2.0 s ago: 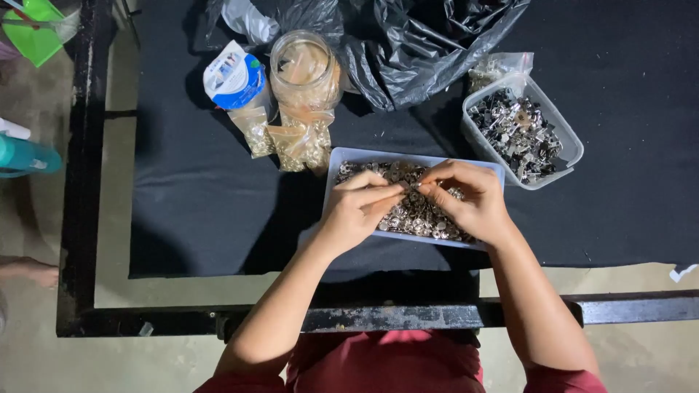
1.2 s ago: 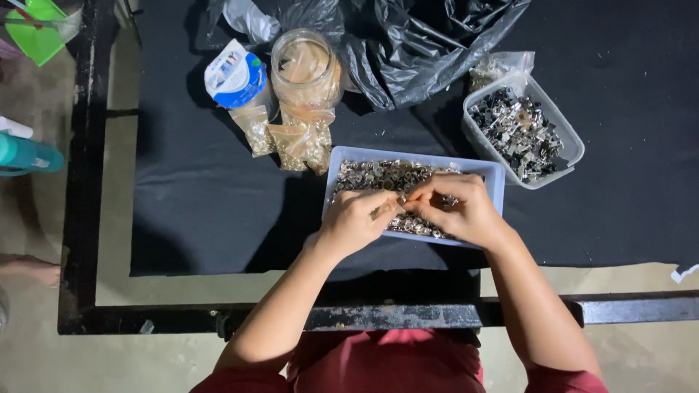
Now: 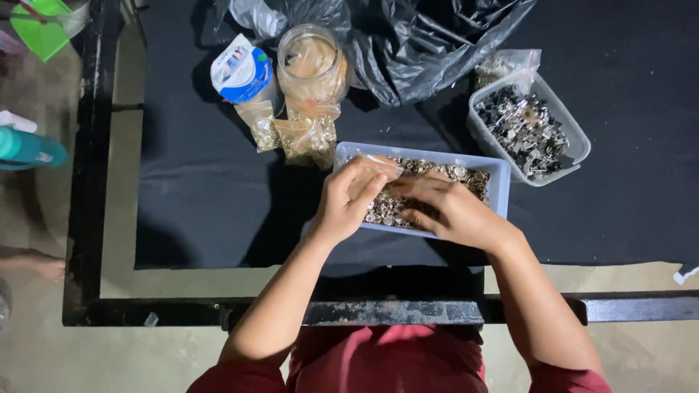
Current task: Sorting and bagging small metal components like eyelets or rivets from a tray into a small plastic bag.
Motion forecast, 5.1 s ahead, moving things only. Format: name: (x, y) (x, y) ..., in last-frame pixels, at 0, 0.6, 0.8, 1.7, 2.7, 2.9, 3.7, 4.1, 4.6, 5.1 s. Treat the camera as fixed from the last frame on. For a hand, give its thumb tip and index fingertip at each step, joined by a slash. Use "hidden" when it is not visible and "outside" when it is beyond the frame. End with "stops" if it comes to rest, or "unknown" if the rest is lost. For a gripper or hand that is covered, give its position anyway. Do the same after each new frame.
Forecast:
small clear plastic zip bag: (377, 174) (358, 166) (356, 165) (351, 161) (361, 162) (357, 162) (355, 167) (356, 167) (364, 165) (382, 170)
left hand: (390, 175)/(394, 174) (363, 162)/(370, 163) (359, 161)/(366, 163) (355, 158)/(361, 161) (367, 160)/(370, 164) (362, 158)/(366, 164) (356, 152)/(364, 164) (359, 154)/(367, 169) (367, 160)/(372, 167) (389, 173)/(388, 172)
right hand: (398, 211)/(390, 197) (394, 220)/(382, 208) (379, 225)/(353, 218) (407, 224)/(391, 220) (410, 190)/(405, 184) (420, 187)/(410, 184) (408, 195)/(404, 185) (386, 206)/(379, 201) (395, 205)/(392, 198) (417, 174)/(414, 154)

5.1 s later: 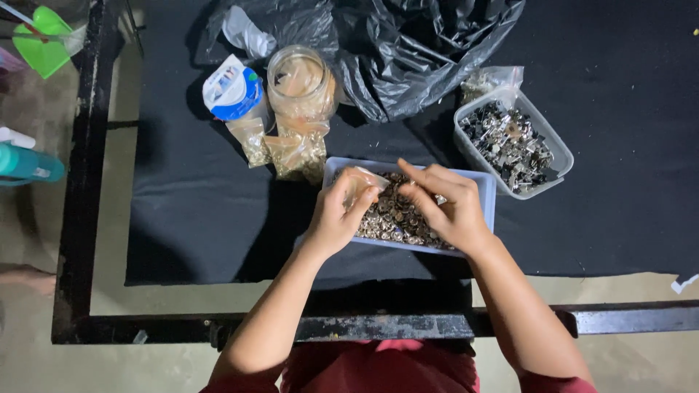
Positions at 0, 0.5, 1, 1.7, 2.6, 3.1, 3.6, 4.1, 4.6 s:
small clear plastic zip bag: (368, 184) (383, 194) (382, 199) (388, 191) (381, 192) (390, 183) (386, 198) (386, 203) (379, 203)
left hand: (375, 187)/(374, 186) (389, 201)/(388, 204) (388, 204)/(385, 201) (382, 200)/(387, 200) (383, 197)/(387, 196) (377, 193)/(379, 189) (391, 213)/(395, 192) (399, 221)/(397, 180) (394, 220)/(390, 184)
right hand: (402, 188)/(398, 168) (396, 196)/(393, 191) (394, 197)/(394, 191) (400, 184)/(401, 181) (393, 193)/(392, 193) (410, 178)/(402, 178) (394, 204)/(402, 216) (394, 207)/(400, 219) (393, 213)/(388, 211)

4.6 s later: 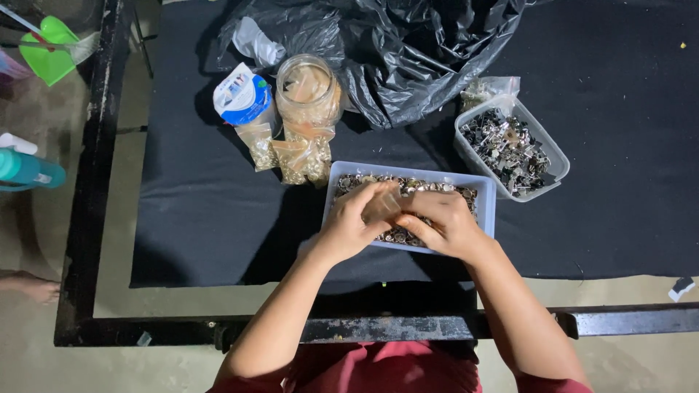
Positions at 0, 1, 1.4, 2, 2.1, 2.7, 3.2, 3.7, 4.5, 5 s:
small clear plastic zip bag: (384, 204) (380, 197) (374, 192) stops
left hand: (398, 221)/(394, 187) (395, 206)/(396, 179) (391, 199)/(389, 174) stops
right hand: (398, 213)/(393, 213) (404, 204)/(391, 189) (382, 230)/(382, 210) (395, 219)/(391, 209) (388, 235)/(386, 215) (395, 217)/(390, 207) (399, 211)/(392, 196) (397, 216)/(395, 206) (398, 216)/(395, 205) (403, 197)/(396, 192)

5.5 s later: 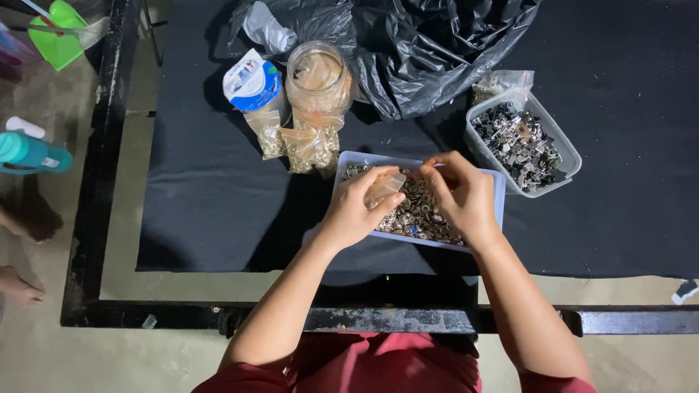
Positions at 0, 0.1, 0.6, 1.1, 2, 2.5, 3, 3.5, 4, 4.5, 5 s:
small clear plastic zip bag: (384, 188) (384, 187) (389, 193) (378, 183) (361, 171) (373, 178) (379, 197) (377, 203) (383, 207) stops
left hand: (403, 195)/(399, 169) (403, 195)/(396, 168) (406, 201)/(402, 175) (395, 186)/(390, 168) (375, 171)/(371, 157) (390, 181)/(382, 164) (397, 195)/(399, 185) (398, 199)/(401, 190) (400, 203)/(404, 192) stops
right hand: (420, 170)/(421, 169) (431, 163)/(426, 166) (423, 179)/(412, 170) (417, 183)/(420, 174) (408, 192)/(399, 186) (411, 184)/(408, 179) (410, 191)/(407, 182) (405, 203)/(401, 190) (408, 197)/(403, 194) (410, 201)/(403, 193) (405, 201)/(397, 198)

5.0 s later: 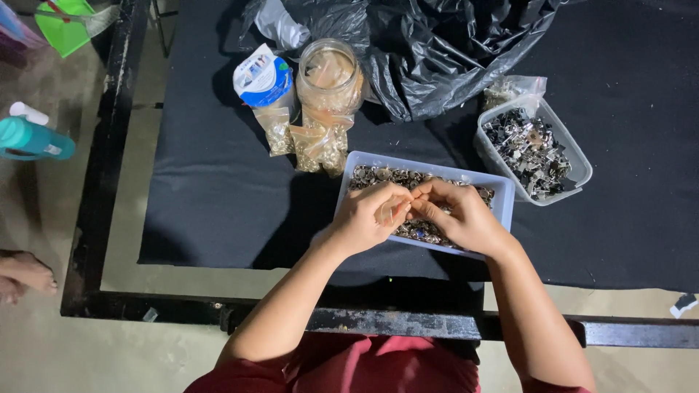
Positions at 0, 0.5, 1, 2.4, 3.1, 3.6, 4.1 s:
small clear plastic zip bag: (390, 211) (391, 201) (400, 202) (492, 183) (490, 187) (474, 195) (456, 199)
left hand: (408, 207)/(413, 199) (412, 209)/(412, 183) (406, 208)/(416, 178) (478, 186)/(479, 182) (464, 227)/(461, 213) (413, 193)/(421, 180) (407, 197)/(421, 176)
right hand: (414, 205)/(405, 202) (423, 194)/(421, 188) (414, 201)/(412, 201) (531, 164)/(513, 184) (488, 184)/(486, 196) (470, 194)/(471, 199) (453, 207)/(461, 201)

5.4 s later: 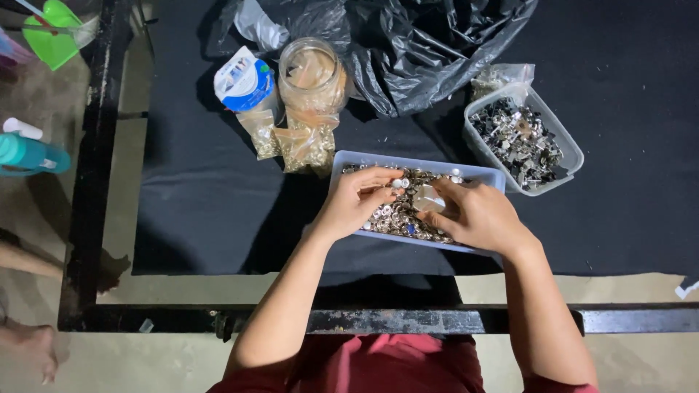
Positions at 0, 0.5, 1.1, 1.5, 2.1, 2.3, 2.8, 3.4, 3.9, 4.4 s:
small clear plastic zip bag: (429, 199) (425, 199) (420, 198) (428, 188) (436, 183) (452, 180) (469, 177) (448, 192) (483, 172) (466, 178)
pinch of small metal eyelets: (400, 183) (399, 192) (394, 192) (381, 187) hidden hidden hidden hidden hidden hidden
left hand: (394, 189)/(405, 172) (398, 194)/(405, 182) (396, 192)/(402, 181) (388, 195)/(402, 171) (393, 190)/(405, 173) (381, 192)/(402, 171) (380, 211)/(382, 211) (440, 190)/(446, 188) (456, 235)/(449, 221) (417, 198)/(430, 183)
right hand: (428, 220)/(434, 195) (423, 220)/(437, 203) (421, 215)/(426, 196) (425, 205)/(442, 199) (425, 199)/(439, 190) (435, 191)/(444, 186) (450, 186)/(456, 176) (436, 207)/(456, 203) (477, 173)/(470, 177) (458, 188)/(460, 191)

